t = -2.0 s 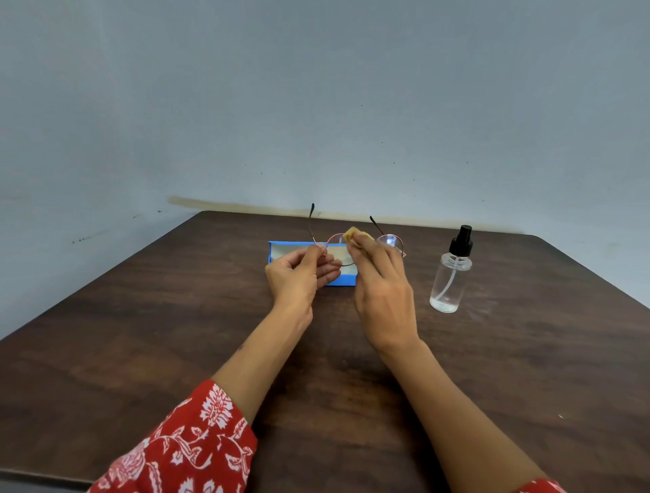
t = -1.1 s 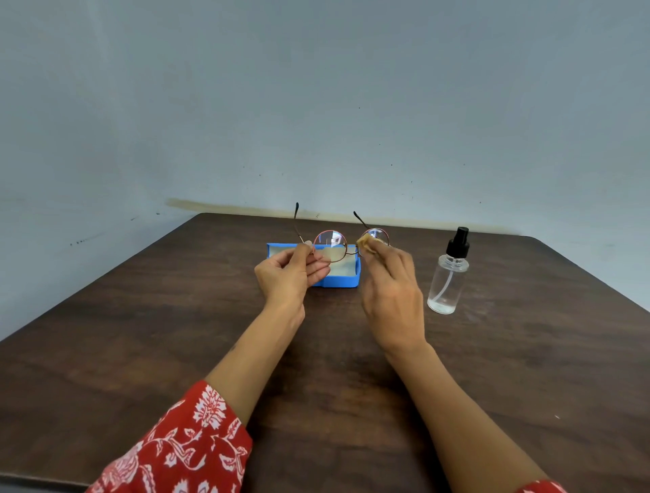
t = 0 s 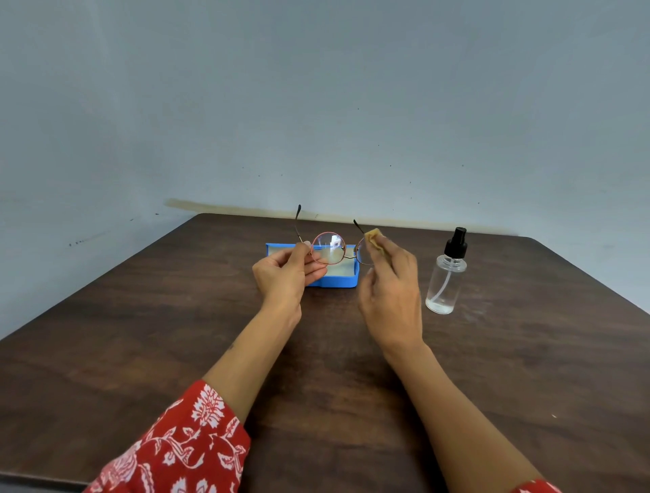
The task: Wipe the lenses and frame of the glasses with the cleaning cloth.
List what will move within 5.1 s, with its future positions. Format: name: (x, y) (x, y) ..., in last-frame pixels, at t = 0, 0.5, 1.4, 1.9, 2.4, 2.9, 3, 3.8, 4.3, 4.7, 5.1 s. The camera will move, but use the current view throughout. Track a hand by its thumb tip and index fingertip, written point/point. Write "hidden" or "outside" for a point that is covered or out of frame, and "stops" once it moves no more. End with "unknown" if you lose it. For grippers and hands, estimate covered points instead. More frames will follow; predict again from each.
wire-rimmed glasses: (350, 248) (349, 248) (354, 253) (353, 252) (350, 251) (347, 251) (347, 252) (342, 249) (343, 249) (339, 241) (350, 254)
yellow cleaning cloth: (374, 238) (371, 240) (388, 240) (389, 240) (388, 242) (377, 244) (362, 245) (378, 250) (377, 251) (362, 276) (392, 281)
left hand: (308, 243)/(314, 249) (308, 244)/(313, 249) (311, 245)/(316, 250) (309, 245)/(315, 251) (307, 246)/(310, 249) (305, 246)/(308, 250) (305, 247)/(309, 252) (300, 245)/(305, 249) (299, 244)/(305, 249) (295, 237)/(302, 242) (306, 233)/(307, 230)
right hand: (377, 272)/(373, 238) (373, 274)/(368, 241) (386, 269)/(386, 237) (388, 270)/(386, 239) (384, 274)/(385, 240) (372, 279)/(372, 244) (363, 282)/(359, 248) (372, 281)/(375, 246) (374, 279)/(376, 244) (356, 285)/(355, 270) (397, 273)/(398, 271)

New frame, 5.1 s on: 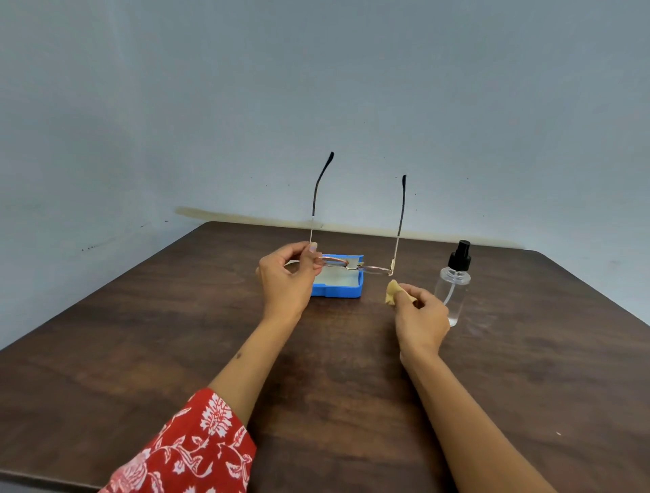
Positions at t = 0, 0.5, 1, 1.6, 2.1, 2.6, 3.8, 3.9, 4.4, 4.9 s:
wire-rimmed glasses: (354, 265) (358, 285) (353, 288) (354, 302) (355, 309) (355, 304) stops
yellow cleaning cloth: (396, 293) (398, 285) (389, 286) (392, 290) (396, 288) (400, 279) (404, 273) (395, 284) (396, 282) (415, 258)
left hand: (312, 244)/(313, 241) (320, 257)/(327, 256) (315, 262)/(324, 261) (320, 289)/(319, 281) (323, 297)/(319, 291) (318, 293)/(318, 286) stops
right hand: (401, 285)/(402, 282) (401, 285)/(401, 278) (398, 288)/(406, 275) (390, 288)/(397, 278) (394, 288)/(401, 277) (396, 284)/(406, 266) (403, 278)/(410, 260) (396, 285)/(405, 270) (396, 284)/(398, 270) (412, 268)/(422, 248)

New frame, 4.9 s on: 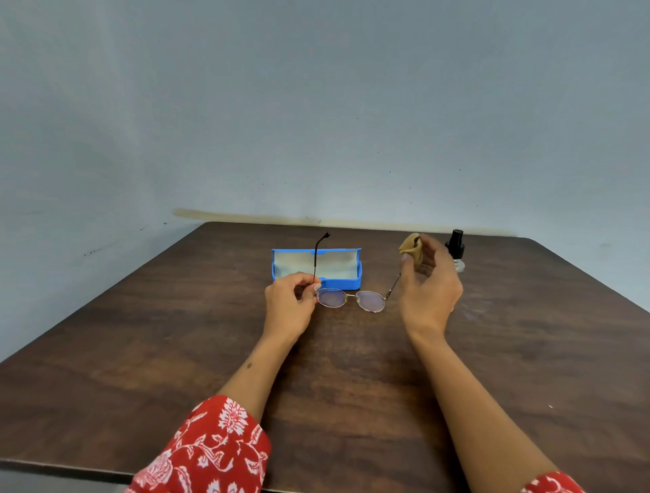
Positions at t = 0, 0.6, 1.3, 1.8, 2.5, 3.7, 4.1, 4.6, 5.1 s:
yellow cleaning cloth: (411, 248) (405, 251) (425, 225) (323, 276) (316, 246) (319, 234) (319, 235) (318, 247) (319, 263)
right hand: (409, 257)/(417, 238) (403, 260)/(408, 239) (422, 233)/(437, 211) (319, 278)/(324, 260) (312, 245)/(317, 242) (318, 243)/(322, 230) (318, 244)/(320, 231) (320, 254)/(320, 242) (320, 267)/(318, 254)

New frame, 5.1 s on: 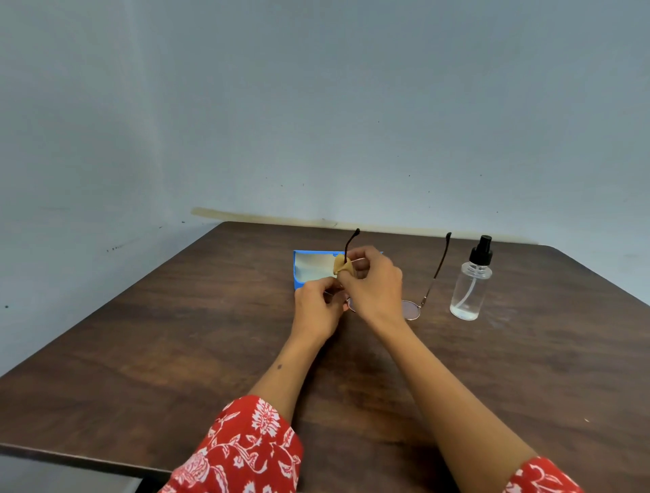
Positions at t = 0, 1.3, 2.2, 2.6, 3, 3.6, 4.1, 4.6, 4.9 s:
yellow cleaning cloth: (343, 265) (346, 265) (346, 262) (345, 263) (344, 259) (347, 249) (349, 240) stops
right hand: (344, 269)/(343, 256) (345, 269)/(347, 257) (344, 263)/(347, 255) (342, 263)/(346, 256) (341, 255)/(347, 253) (346, 253)/(351, 246) (348, 245)/(353, 237) stops

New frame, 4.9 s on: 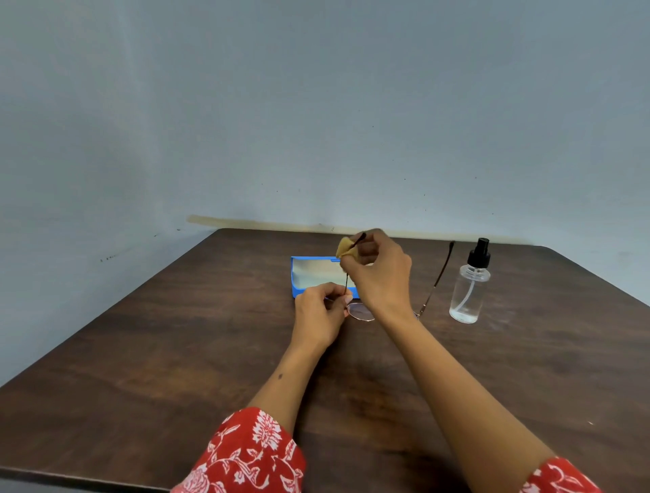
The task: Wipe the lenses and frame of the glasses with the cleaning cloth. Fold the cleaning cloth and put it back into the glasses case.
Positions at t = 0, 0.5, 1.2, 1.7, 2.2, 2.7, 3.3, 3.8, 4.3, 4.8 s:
wire-rimmed glasses: (382, 309) (381, 310) (381, 313) (381, 311) (383, 307) (388, 305) (426, 322) (422, 329) stops
yellow cleaning cloth: (346, 249) (345, 252) (346, 277) (350, 243) (357, 223) (446, 309) (463, 319) (470, 331) (431, 339) (386, 361)
left hand: (344, 297)/(350, 295) (343, 299)/(349, 297) (339, 304)/(349, 299) (344, 299)/(351, 298) (344, 297)/(350, 297) (349, 296)/(354, 295) (386, 311)/(386, 304) (386, 318)/(383, 308) (391, 312)/(392, 310) (383, 342)/(388, 334)
right hand: (346, 255)/(350, 246) (344, 257)/(347, 249) (346, 286)/(344, 270) (347, 251)/(352, 240) (354, 226)/(361, 218) (441, 307)/(442, 300) (459, 311)/(463, 308) (466, 318)/(466, 316) (432, 350)/(426, 316) (385, 345)/(381, 337)

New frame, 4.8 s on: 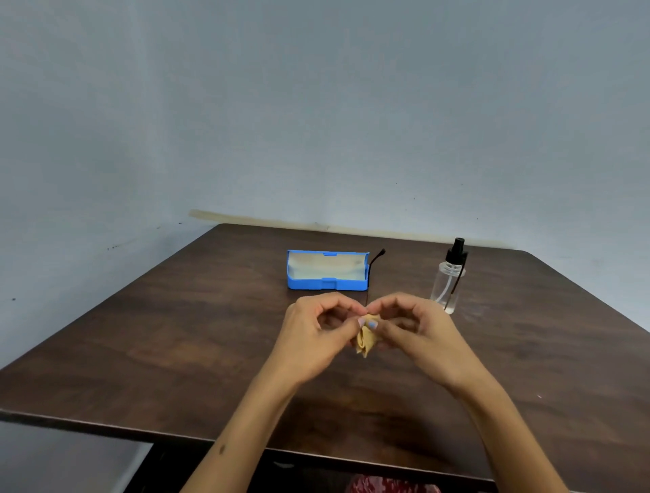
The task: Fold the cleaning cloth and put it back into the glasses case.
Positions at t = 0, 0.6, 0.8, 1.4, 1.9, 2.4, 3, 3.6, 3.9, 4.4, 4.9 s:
yellow cleaning cloth: (367, 334) (355, 340) (348, 332) (294, 306) (316, 268) (319, 268) (315, 274) (314, 277) (311, 278) (311, 275) (302, 274)
left hand: (365, 319)/(369, 312) (348, 315)/(348, 324) (341, 311)/(336, 318) (270, 305)/(273, 300) (297, 259)/(287, 268) (300, 261)/(293, 266) (296, 274)/(288, 272) (286, 278)/(274, 265) (281, 277)/(277, 267) (287, 269)/(277, 265) (281, 266)/(267, 259)
right hand: (366, 321)/(363, 314) (358, 309)/(363, 315) (356, 302)/(354, 304) (321, 301)/(322, 303) (347, 261)/(352, 265) (350, 262)/(349, 268) (345, 271)/(347, 270) (345, 277)/(342, 272) (342, 269)/(340, 285) (344, 271)/(347, 273) (317, 259)/(328, 238)

